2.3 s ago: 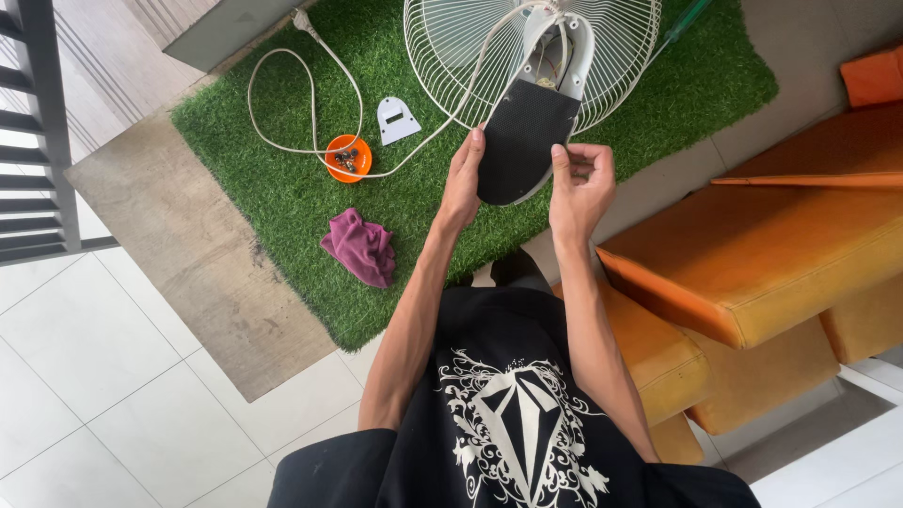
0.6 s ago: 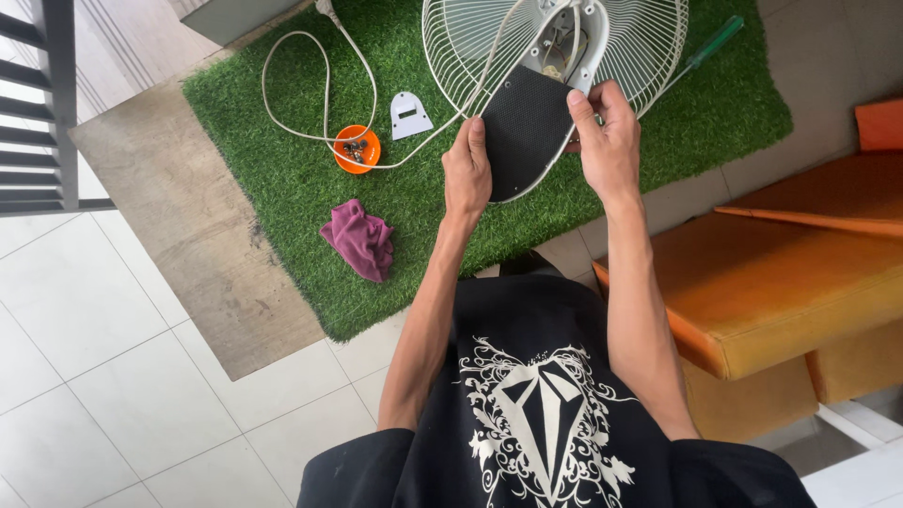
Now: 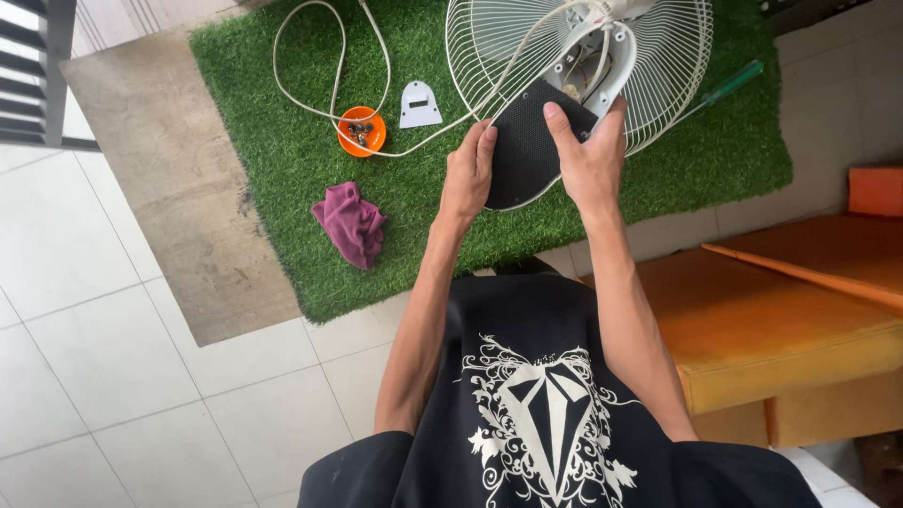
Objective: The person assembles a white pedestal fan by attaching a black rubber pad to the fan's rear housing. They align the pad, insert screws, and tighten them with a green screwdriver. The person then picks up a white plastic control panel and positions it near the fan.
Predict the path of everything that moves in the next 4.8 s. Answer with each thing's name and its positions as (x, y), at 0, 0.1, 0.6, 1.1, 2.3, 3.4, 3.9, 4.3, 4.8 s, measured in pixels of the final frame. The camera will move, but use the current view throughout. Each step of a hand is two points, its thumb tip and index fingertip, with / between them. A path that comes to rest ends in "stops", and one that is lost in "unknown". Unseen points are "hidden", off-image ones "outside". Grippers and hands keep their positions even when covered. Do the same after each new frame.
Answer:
black rubber pad: (531, 144) (529, 143) (527, 138) (521, 135) (532, 152) (523, 223) stops
small white slotted plastic panel: (419, 106) (419, 106) (419, 106) (419, 106) (419, 106) (419, 106) (419, 106) (432, 98) (480, 69)
left hand: (490, 129)/(499, 127) (489, 129)/(498, 125) (445, 139)/(474, 123) (507, 170)/(476, 138) (461, 168)/(470, 145) (460, 168)/(467, 155) (443, 120)/(418, 97) (444, 121)/(422, 104) (476, 81)/(483, 66)
right hand: (550, 109)/(592, 85) (548, 108)/(594, 80) (558, 103)/(599, 74) (553, 101)/(593, 70) (602, 123)/(607, 123) (544, 166)/(542, 140) (554, 162)/(550, 148) (559, 166)/(556, 152) (552, 161)/(547, 147)

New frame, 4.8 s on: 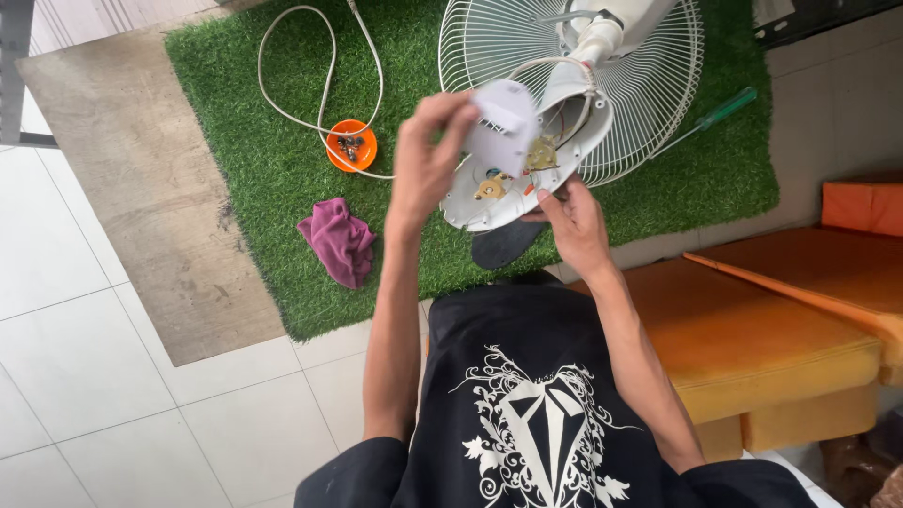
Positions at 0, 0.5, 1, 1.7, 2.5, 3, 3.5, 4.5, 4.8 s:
black rubber pad: (505, 244) (505, 244) (505, 244) (505, 244) (505, 244) (505, 244) (505, 239) (492, 152) (495, 145)
small white slotted plastic panel: (499, 127) (578, 142) (572, 139) (562, 135) (410, 81) (417, 123) stops
left hand: (471, 112)/(478, 97) (554, 118)/(555, 99) (553, 113)/(559, 92) (542, 107)/(531, 94) (388, 84)/(395, 88) (400, 134)/(392, 122) (501, 262)/(462, 231) (453, 183)/(441, 165) (451, 182)/(440, 154)
right hand: (541, 191)/(535, 177) (540, 194)/(538, 167) (537, 194)/(534, 170) (535, 189)/(532, 166) (538, 193)/(535, 171) (538, 189)/(537, 166) (531, 181)/(530, 154) (535, 165)/(531, 151) (531, 161)/(529, 145)

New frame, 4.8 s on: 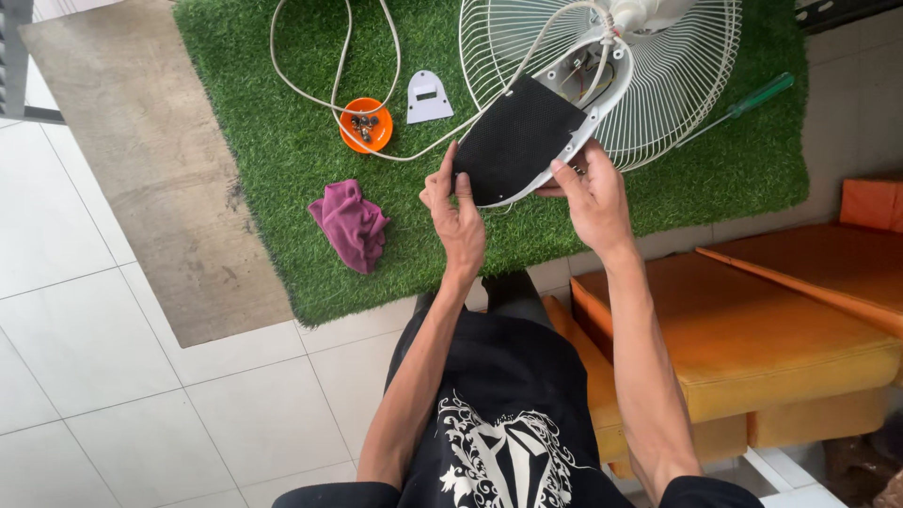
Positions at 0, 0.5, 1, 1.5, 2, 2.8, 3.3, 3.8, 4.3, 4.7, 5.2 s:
white electric fan: (593, 71) (591, 68) (586, 65) (592, 68) (593, 60) (598, 68) (600, 68) (601, 69) (601, 68) (601, 65) (604, 56)
left hand: (466, 176)/(454, 146) (456, 174)/(449, 142) (454, 177)/(451, 144) (478, 172)/(472, 155) (478, 169)/(476, 151) (477, 165)/(482, 147) (481, 167)/(485, 148) (480, 166)/(486, 150) (480, 164)/(488, 148) (481, 164)/(487, 145) (477, 166)/(479, 159)
right hand: (555, 160)/(552, 140) (554, 162)/(550, 140) (553, 162)/(548, 136) (555, 165)/(576, 124) (536, 131)/(603, 102) (551, 127)/(608, 120) (557, 125)/(606, 119) (557, 124)/(604, 120) (559, 123)/(605, 115) (559, 122)/(608, 111) (566, 113)/(620, 94)

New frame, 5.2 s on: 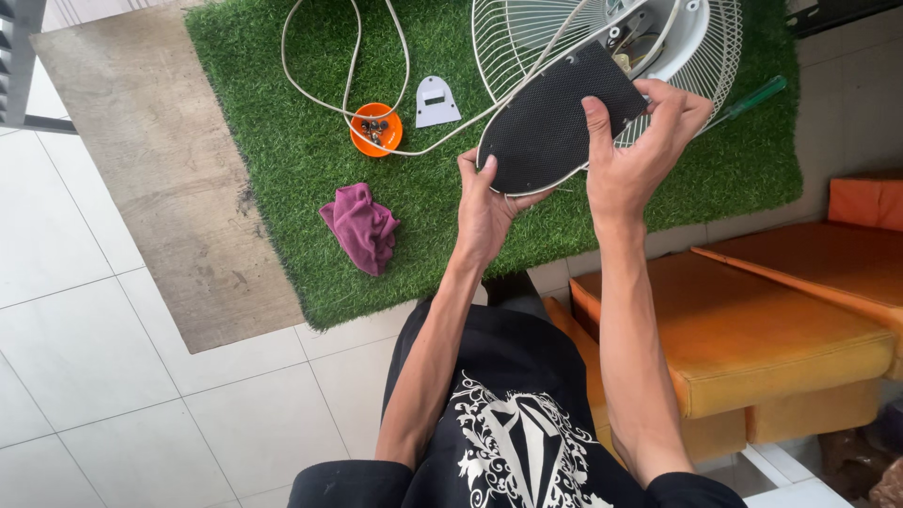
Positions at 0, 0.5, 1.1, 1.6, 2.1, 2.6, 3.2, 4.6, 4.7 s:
white electric fan: (624, 45) (623, 41) (600, 60) (574, 69) (573, 73) (573, 76) (604, 71) (614, 103) (616, 101)
black rubber pad: (557, 120) (556, 115) (554, 135) (541, 155) (541, 162) (539, 161) (576, 131) (584, 121) (585, 118)
screw with black rubber foot: hidden hidden hidden hidden hidden (368, 138) (456, 160) (563, 185) (563, 183)
left hand: (492, 158)/(494, 152) (494, 153)/(494, 135) (496, 175)/(489, 149) (478, 182)/(485, 161) (483, 188)/(489, 169) (476, 188)/(489, 170) (502, 182)/(506, 163) (523, 155)/(521, 132) (524, 156)/(520, 134)
right hand: (586, 103)/(638, 83) (586, 100)/(640, 82) (420, 162)/(426, 146) (371, 140)/(366, 133) (366, 138)/(362, 127) (372, 137)/(376, 135) (460, 167)/(462, 157) (557, 189)/(572, 190) (555, 185)/(571, 187)

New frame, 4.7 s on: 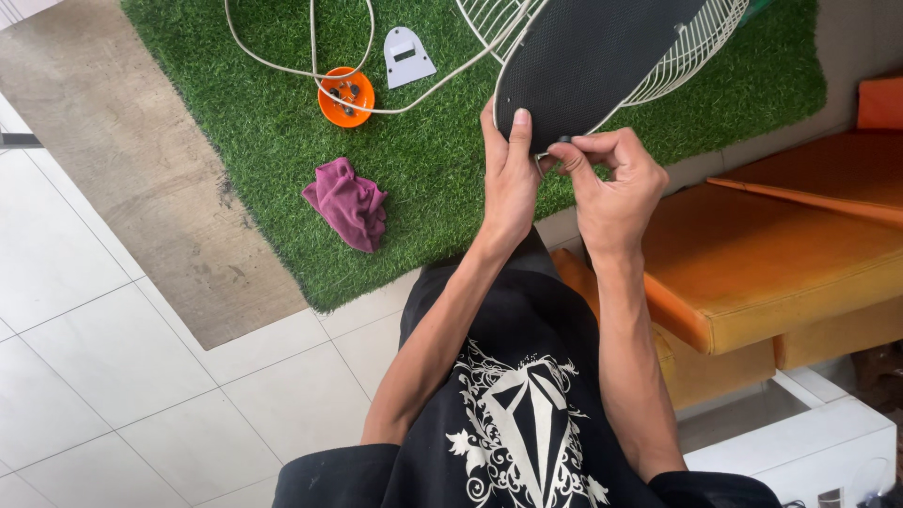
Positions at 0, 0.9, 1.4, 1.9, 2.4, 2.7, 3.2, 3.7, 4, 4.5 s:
white electric fan: (621, 28) outside outside outside outside outside outside stops
black rubber pad: (586, 56) (587, 45) (580, 46) (585, 41) (590, 39) (589, 39) (591, 43) stops
screw with black rubber foot: (564, 140) (557, 134) (553, 129) (548, 124) (554, 125) (554, 127) stops
right hand: (556, 144)/(575, 144) (553, 134)/(570, 136) (544, 132)/(561, 129) (539, 124)/(556, 120) (531, 122)/(564, 131) (534, 126)/(561, 137) (540, 136)/(560, 131) (546, 135)/(567, 138) (547, 134)/(566, 142) (548, 136)/(555, 133)

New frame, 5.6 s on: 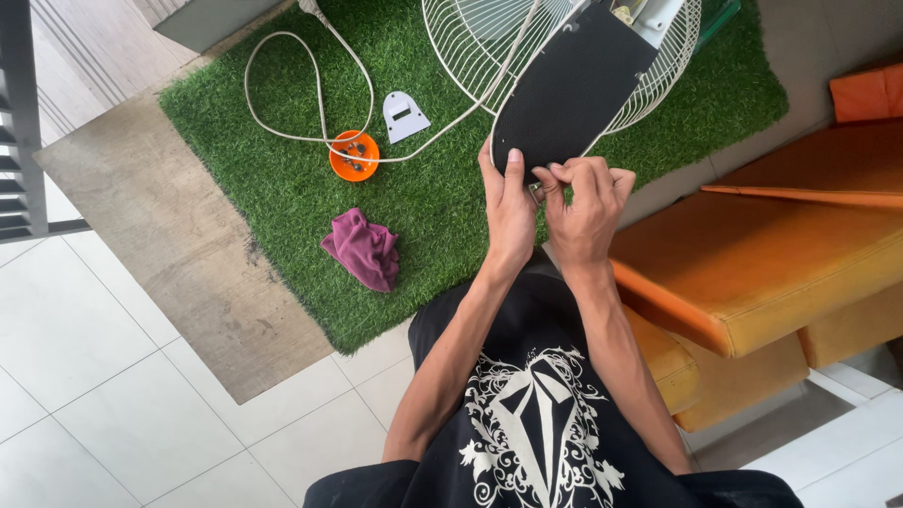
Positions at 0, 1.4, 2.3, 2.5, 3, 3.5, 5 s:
white electric fan: (586, 45) (591, 38) outside outside (582, 0) (562, 46) (607, 32)
black rubber pad: (570, 90) (569, 88) (587, 71) (589, 72) (604, 58) (600, 95) (605, 91)
screw with black rubber foot: (549, 167) (550, 161) (562, 148) (562, 150) (571, 142) (576, 161) (560, 171)
left hand: (511, 154)/(505, 128) (512, 143)/(506, 118) (523, 126)/(516, 103) (523, 122)/(509, 99) (379, 171)/(382, 171) (385, 180)/(379, 175) (350, 173)/(351, 169)
right hand: (533, 168)/(558, 176) (597, 140)/(603, 140) (581, 90)/(589, 56) (582, 90)/(589, 56) (595, 80)/(604, 45) (603, 103)/(607, 65) (592, 113)/(602, 73)

